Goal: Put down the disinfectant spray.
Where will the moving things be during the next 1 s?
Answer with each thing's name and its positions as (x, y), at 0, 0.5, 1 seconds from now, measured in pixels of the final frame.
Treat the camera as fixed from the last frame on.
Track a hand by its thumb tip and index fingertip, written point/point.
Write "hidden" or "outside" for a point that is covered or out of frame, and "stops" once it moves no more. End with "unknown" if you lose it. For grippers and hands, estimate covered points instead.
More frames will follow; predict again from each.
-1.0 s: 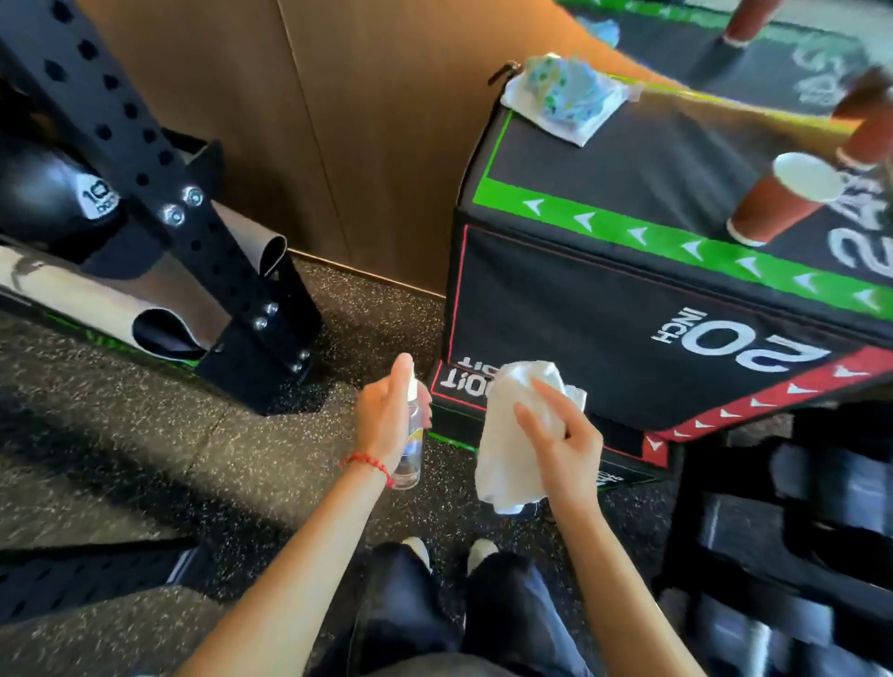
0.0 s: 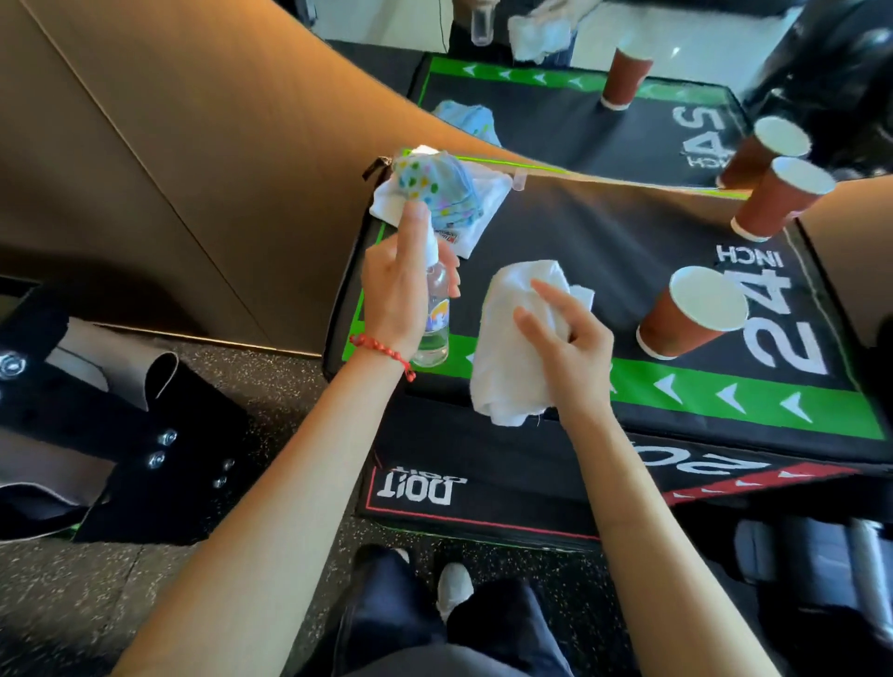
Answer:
small clear spray bottle: (434, 307) (434, 278) (442, 269)
left hand: (416, 205)/(455, 276) (422, 200)/(453, 258) (429, 207)/(452, 247)
right hand: (517, 307)/(531, 281) (497, 317)/(514, 289) (504, 326)/(525, 303)

